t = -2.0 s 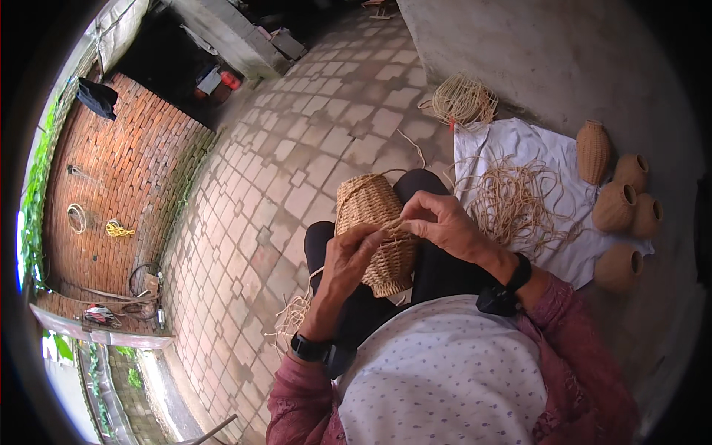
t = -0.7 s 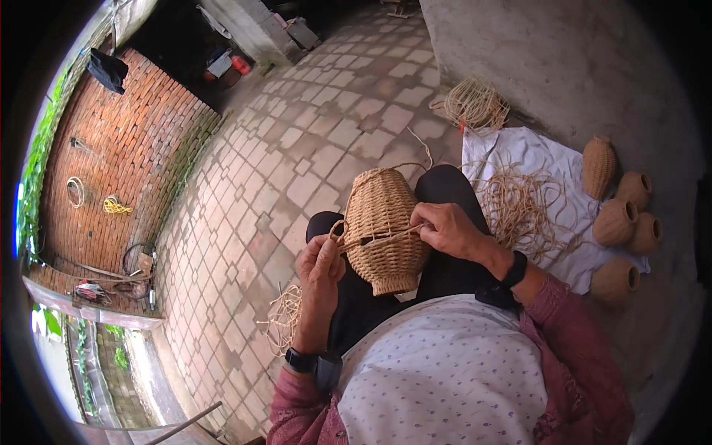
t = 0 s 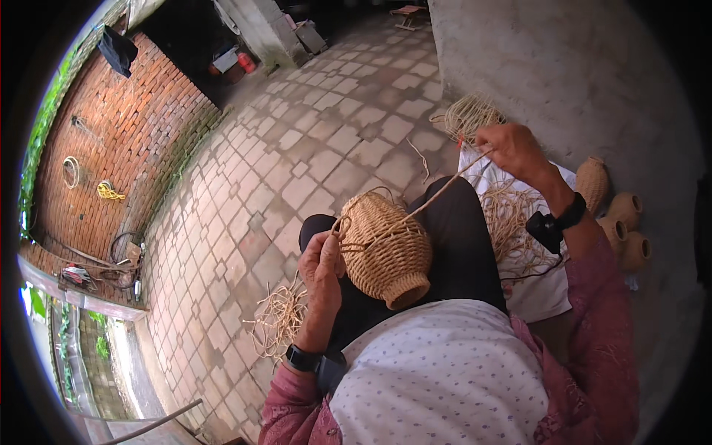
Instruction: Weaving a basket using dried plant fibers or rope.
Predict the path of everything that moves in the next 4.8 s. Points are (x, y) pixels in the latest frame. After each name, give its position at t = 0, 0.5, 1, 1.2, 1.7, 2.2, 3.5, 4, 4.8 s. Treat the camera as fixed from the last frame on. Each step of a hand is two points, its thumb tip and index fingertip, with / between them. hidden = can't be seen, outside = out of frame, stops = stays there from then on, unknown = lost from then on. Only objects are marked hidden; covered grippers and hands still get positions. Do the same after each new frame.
unfinished woven vase-shaped basket: (385, 247) (373, 249) (376, 234) (377, 235) (379, 235) (386, 231) (381, 232) (379, 233) (385, 230)
tan fiber weaving strand: (416, 211) (406, 252) (418, 284) (391, 242) (404, 226) (408, 219) (390, 232) (387, 229) (398, 258)
left hand: (331, 239)/(340, 239) (391, 289)/(399, 289) (406, 284)/(413, 295) (350, 244)/(366, 249) (294, 221)/(297, 208) (379, 230)/(375, 227) (381, 250)/(388, 225) (385, 246)/(388, 216) (377, 249)/(373, 220)
right hand: (486, 147)/(486, 145) (474, 236)/(463, 195) (424, 282)/(419, 219) (422, 258)/(420, 233) (444, 206)/(453, 202) (434, 216)/(439, 213) (396, 230)/(399, 224) (394, 220)/(399, 226) (390, 239)/(393, 235)

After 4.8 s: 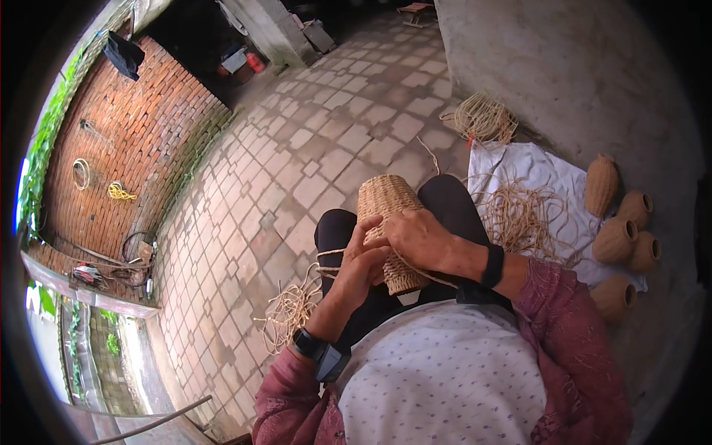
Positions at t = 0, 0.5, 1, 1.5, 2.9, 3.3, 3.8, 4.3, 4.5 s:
tan fiber weaving strand: (405, 259) (438, 227) (409, 232) (389, 241) (391, 230) (386, 230) (399, 242) (399, 251) (419, 259)
left hand: (384, 251)/(381, 221) (322, 245)/(323, 236) (388, 244)/(391, 231) (368, 256)/(368, 251) (380, 243)/(383, 225) (384, 242)/(384, 220) (383, 240)/(378, 216) (384, 245)/(380, 218) (391, 247)/(387, 220)
right hand: (397, 240)/(400, 236) (508, 207)/(511, 207) (425, 235)/(427, 225) (404, 236)/(409, 234) (401, 227)/(402, 221) (395, 229)/(400, 225) (406, 236)/(407, 234) (401, 236)/(402, 232) (420, 229)/(423, 225)

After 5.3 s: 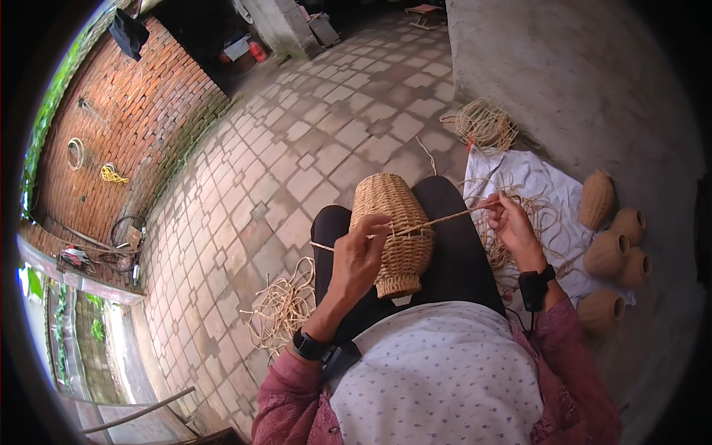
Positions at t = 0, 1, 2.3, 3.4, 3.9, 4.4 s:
tan fiber weaving strand: (436, 220) (421, 277) (371, 299) (407, 269) (415, 274) (436, 243)
left hand: (382, 234)/(384, 220) (371, 237)/(378, 229) (343, 238)/(339, 246) (386, 238)/(385, 221) (385, 239)/(374, 216) (373, 240)/(375, 233)
right hand: (501, 191)/(491, 198) (423, 245)/(422, 256) (443, 250)/(435, 257) (409, 241)/(403, 235) (406, 239)/(407, 236) (525, 240)/(526, 238)

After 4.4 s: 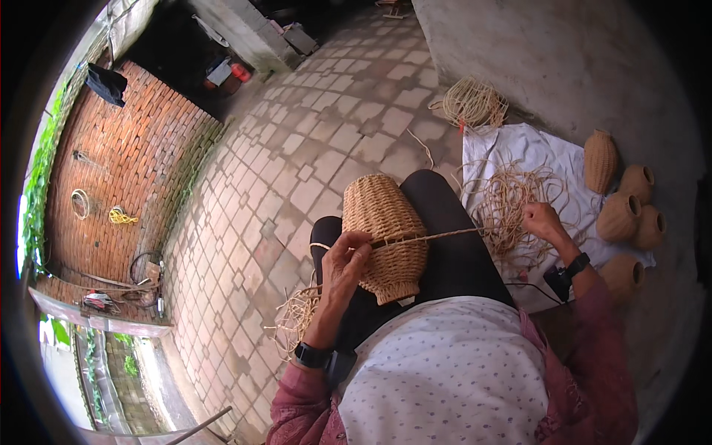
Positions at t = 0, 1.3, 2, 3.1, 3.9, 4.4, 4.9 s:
tan fiber weaving strand: (436, 236) (379, 235) (376, 230) (409, 252) (374, 237) (405, 218) (407, 217)
left hand: (364, 248)/(366, 240) (369, 259)/(367, 245) (371, 243)/(370, 228) (377, 245)/(371, 211) (343, 256)/(345, 246) (394, 314)/(397, 298) (410, 281)/(389, 270)
right hand: (525, 217)/(526, 215) (404, 228)/(406, 224) (383, 232)/(386, 225) (393, 233)/(395, 229) (399, 236)/(407, 231) (427, 199)/(430, 192) (451, 177)/(440, 215)

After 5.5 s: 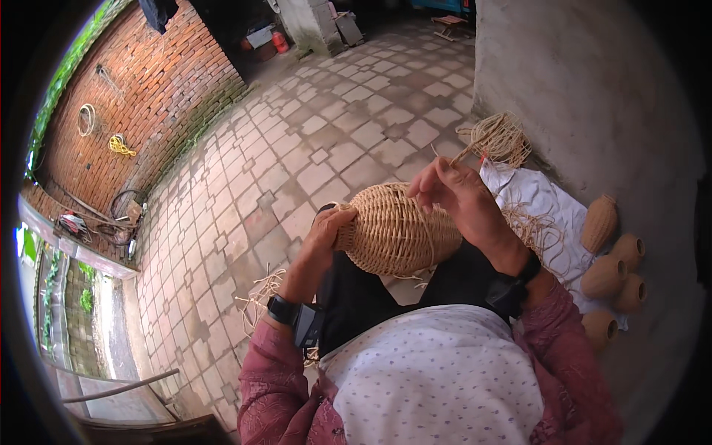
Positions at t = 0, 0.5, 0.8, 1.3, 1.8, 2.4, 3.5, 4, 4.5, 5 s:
unfinished woven vase-shaped basket: (400, 229) (396, 222) (392, 222) (387, 218) (392, 218) (393, 214) (393, 210) stops
tan fiber weaving strand: (447, 167) (448, 165) (444, 170) (423, 206) (414, 221) (417, 229) (412, 228) (439, 193) (427, 202) (425, 196)
left hand: (348, 212)/(360, 214) (341, 221)/(345, 197) (344, 213)/(350, 194) (340, 217)/(348, 191) (341, 216)/(352, 189) (345, 214)/(352, 185) (351, 195)/(355, 180) (346, 172)/(353, 189) (348, 173)/(357, 189) (350, 172)/(358, 189)
right hand: (445, 159)/(424, 188) (431, 170)/(416, 198) (433, 175)/(413, 197) (403, 233)/(411, 181) (392, 214)/(385, 178) (394, 243)/(402, 181) (387, 233)/(391, 177) (411, 192)/(411, 163) (408, 198)/(396, 181) (407, 189)/(392, 184)

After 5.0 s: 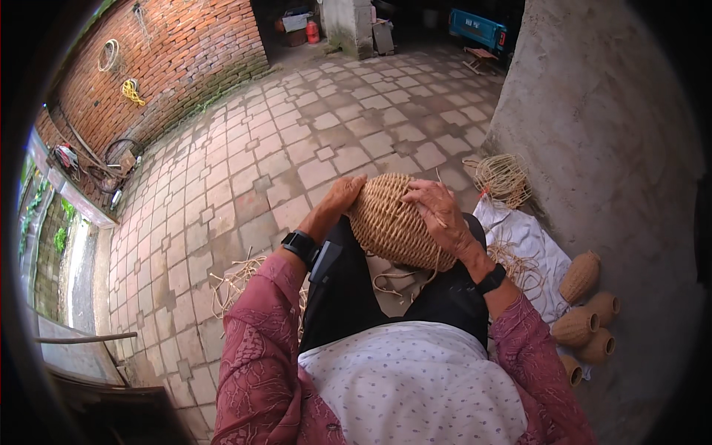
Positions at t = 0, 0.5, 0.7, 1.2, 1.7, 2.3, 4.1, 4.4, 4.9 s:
unfinished woven vase-shaped basket: (404, 221) (399, 222) (410, 224) (407, 222) (407, 224) (405, 215) (406, 248) (401, 259) (403, 237)
tan fiber weaving strand: (435, 217) (421, 208) (430, 210) (430, 188) (426, 184) (433, 180) (448, 206) (425, 289) (406, 349)
left hand: (365, 176)/(368, 195) (364, 180)/(365, 191) (383, 196)/(381, 189) (386, 211)/(388, 201) (387, 210)/(389, 199) (390, 191)/(398, 180) (351, 231)/(359, 224) (348, 236)/(354, 235) (354, 237)/(368, 237)
right hand: (419, 205)/(406, 197) (411, 202)/(399, 200) (415, 203)/(403, 198) (422, 233)/(408, 215) (414, 211)/(405, 193) (419, 218)/(429, 185) (484, 187)/(459, 214) (448, 325)/(449, 324) (429, 257)/(437, 256)

